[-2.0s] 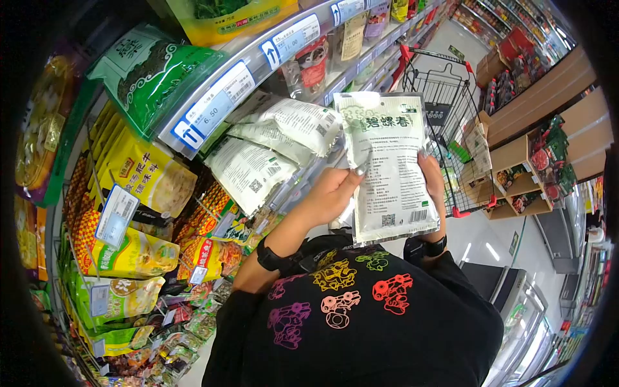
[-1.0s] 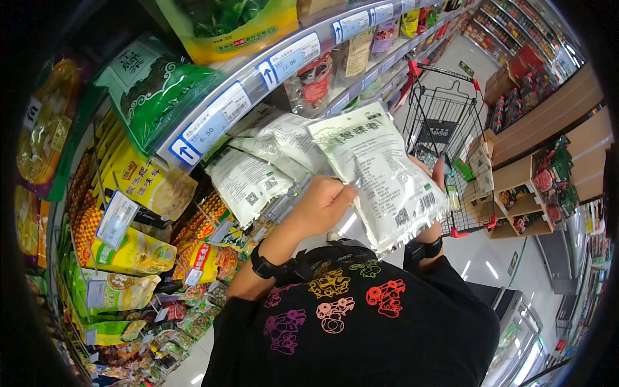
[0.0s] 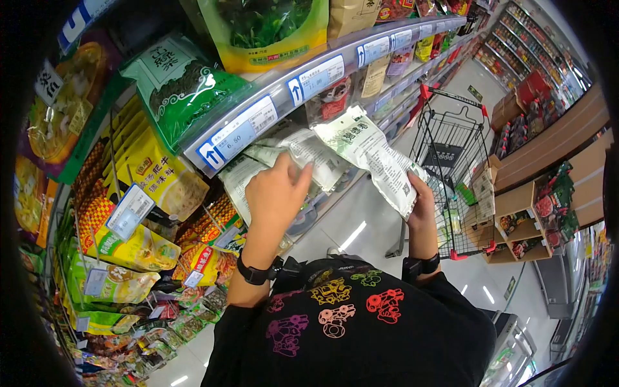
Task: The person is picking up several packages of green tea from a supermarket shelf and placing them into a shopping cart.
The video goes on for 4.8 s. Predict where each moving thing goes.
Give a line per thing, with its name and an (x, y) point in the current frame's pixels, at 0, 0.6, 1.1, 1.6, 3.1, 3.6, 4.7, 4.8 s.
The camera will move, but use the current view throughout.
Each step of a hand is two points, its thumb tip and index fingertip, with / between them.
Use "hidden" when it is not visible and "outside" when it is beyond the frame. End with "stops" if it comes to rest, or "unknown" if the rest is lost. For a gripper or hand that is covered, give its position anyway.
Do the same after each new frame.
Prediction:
white Biluochun tea bag: (372, 160) (351, 157) (304, 166) (319, 159) hidden hidden hidden hidden
small stack of white Biluochun tea bags: (311, 158) (302, 172) (229, 195) (259, 176) (305, 157) (304, 152) (307, 148) (307, 148)
left hand: (311, 168)/(293, 182) (291, 174)/(293, 193) (214, 208)/(227, 224) (239, 198)/(231, 188) (291, 178)/(285, 193) (291, 177)/(297, 172) (413, 243)/(415, 248) (432, 247)/(433, 252)
right hand: (410, 174)/(394, 165) (391, 176)/(375, 170) (334, 178)/(324, 174) (347, 168)/(345, 147) (354, 165)/(354, 162) (347, 158)/(347, 155) (429, 244)/(425, 244) (446, 250)/(443, 250)

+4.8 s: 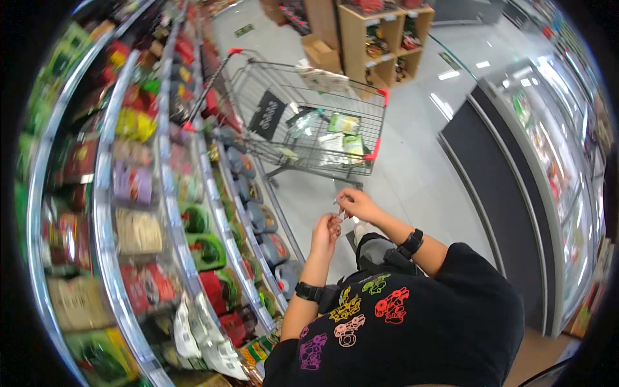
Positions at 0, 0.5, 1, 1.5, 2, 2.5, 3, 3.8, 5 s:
white Biluochun tea bag: (332, 149) (332, 149) (332, 149) (332, 149) (332, 150) (332, 145) (317, 109) (318, 319) (341, 276)
left hand: (328, 216)/(335, 216) (340, 140)/(342, 142) (316, 115)/(318, 119) (314, 135)/(314, 139) (324, 145)/(324, 151) (324, 137)/(324, 143) (319, 115)/(309, 108) (343, 360)/(325, 352) (372, 308)/(360, 311)
right hand: (339, 201)/(339, 202) (363, 141)/(362, 146) (345, 116)/(345, 123) (337, 137)/(344, 142) (336, 140)/(344, 141) (341, 137)/(341, 139) (358, 106)/(349, 103) (370, 316)/(358, 312) (372, 258)/(362, 262)

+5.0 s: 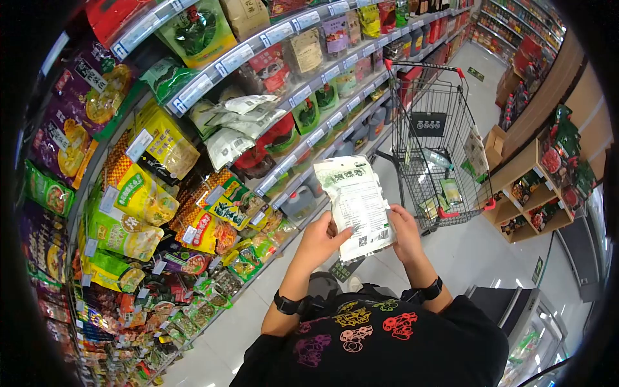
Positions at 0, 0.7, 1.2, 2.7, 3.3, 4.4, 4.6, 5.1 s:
small stack of white Biluochun tea bags: (244, 109) (244, 109) (244, 109) hidden hidden (234, 115) (251, 118) (288, 138)
white Biluochun tea bag: (356, 207) (307, 119) (266, 103) (255, 117) (251, 120) (275, 138) (288, 148) (305, 173)
left hand: (351, 230)/(340, 226) (257, 152)/(263, 144) (217, 127)/(220, 123) (239, 106)/(211, 112) (234, 108)/(214, 115) (263, 150)/(255, 141) (275, 152)/(262, 140) (289, 169)/(294, 160)
right hand: (391, 213)/(382, 209) (329, 116)/(320, 116) (278, 79)/(272, 82) (260, 96)/(267, 92) (259, 105)/(255, 98) (295, 127)/(281, 105) (301, 142)/(282, 121) (329, 172)/(319, 161)

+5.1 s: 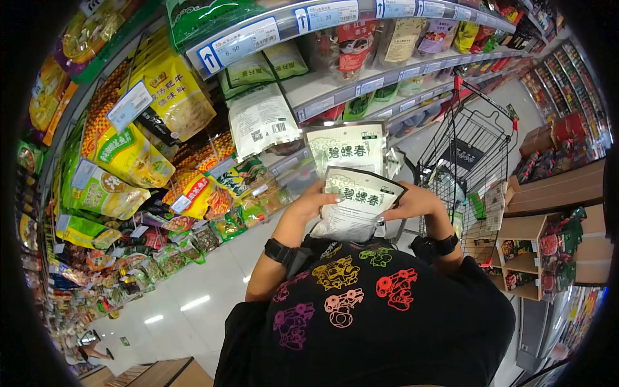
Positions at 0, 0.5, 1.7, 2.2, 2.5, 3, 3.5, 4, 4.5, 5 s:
small stack of white Biluochun tea bags: (346, 148) (325, 147) (292, 162) (271, 178) (326, 175) (394, 216) (426, 216) (434, 212) (429, 209) (428, 205)
white Biluochun tea bag: (261, 121) (261, 121) (251, 121) (300, 202) (337, 224) (410, 245) (440, 247) (446, 245) (439, 254) (453, 257)
white Biluochun tea bag: (354, 203) (342, 198) (329, 201) hidden hidden hidden hidden hidden hidden hidden
left hand: (340, 199)/(344, 178) (324, 191)/(336, 181) (315, 188)/(325, 185) (295, 193)/(309, 187) (333, 217)/(336, 210) (398, 234)/(398, 222) (426, 236)/(425, 211) (444, 206)/(434, 180) (402, 220)/(405, 215) (408, 227)/(408, 223)
right hand: (386, 221)/(376, 196) (395, 194)/(378, 163) (288, 136)/(285, 130) (341, 239)/(341, 229) (362, 229)/(378, 205) (417, 243)/(414, 224) (445, 249)/(436, 229) (450, 227)/(435, 220) (446, 230)/(434, 214) (468, 254)/(473, 241)

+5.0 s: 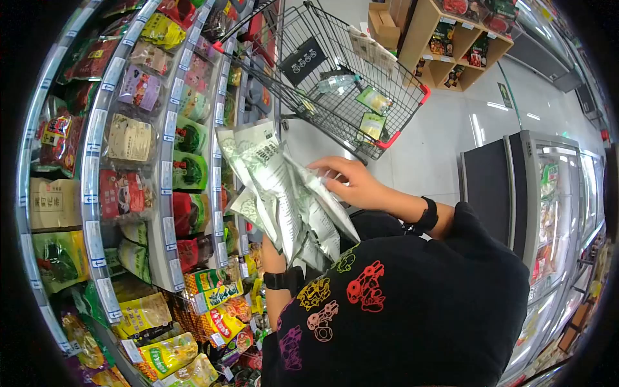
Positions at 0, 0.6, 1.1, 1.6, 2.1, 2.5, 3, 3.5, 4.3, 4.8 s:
small stack of white Biluochun tea bags: (266, 189) (294, 185) (285, 196) (304, 207) (370, 149) (376, 108) (339, 79) (335, 102) (330, 109) (327, 118)
green and yellow Longjing tea pouch: hidden hidden hidden hidden (304, 103) (304, 103) (304, 103) (304, 103) (305, 105) (325, 77)
left hand: (274, 223)/(281, 211) (295, 200)/(270, 173) (272, 207)/(263, 181) (301, 220)/(290, 189) (371, 146)/(364, 126) (371, 92)/(373, 89) (334, 61)/(337, 61) (334, 87)/(334, 90) (304, 96)/(299, 102) (322, 63)/(326, 64)
right hand: (327, 183)/(314, 167) (323, 164)/(305, 149) (322, 183)/(304, 169) (327, 197)/(319, 183) (399, 138)/(417, 121) (402, 94)/(412, 87) (354, 77)/(369, 75) (350, 89)/(358, 102) (338, 101)/(353, 109) (338, 106)/(353, 116)

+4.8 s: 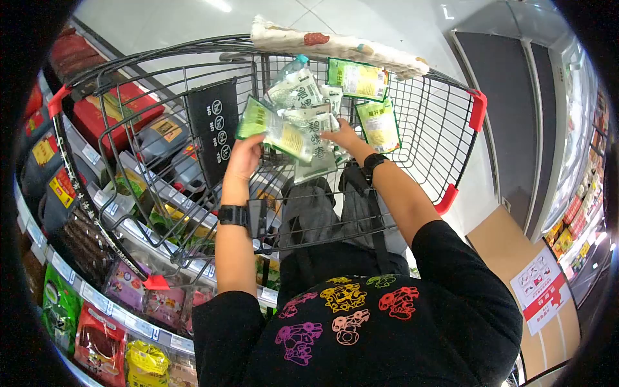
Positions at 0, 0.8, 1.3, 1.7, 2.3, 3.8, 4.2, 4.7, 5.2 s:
small stack of white Biluochun tea bags: (314, 150) (313, 152) (279, 151) (298, 145) (298, 145) hidden hidden hidden hidden
green and yellow Longjing tea pouch: (276, 131) (297, 112) (268, 112) (276, 108) (314, 182) (378, 381) outside (397, 371) (397, 381)
green and yellow Longjing tea pouch: (358, 79) (358, 79) (358, 79) (358, 81) (357, 134) outside outside (421, 364) (435, 369)
left hand: (260, 135)/(264, 123) (289, 135)/(291, 132) (261, 132)/(258, 129) (276, 126)/(273, 123) (332, 227)/(322, 216) outside outside outside outside
right hand: (321, 136)/(340, 119) (321, 137)/(340, 120) (301, 158)/(310, 141) (376, 96)/(387, 97) (383, 147)/(384, 145) outside (427, 386)/outside (433, 384)/outside outside

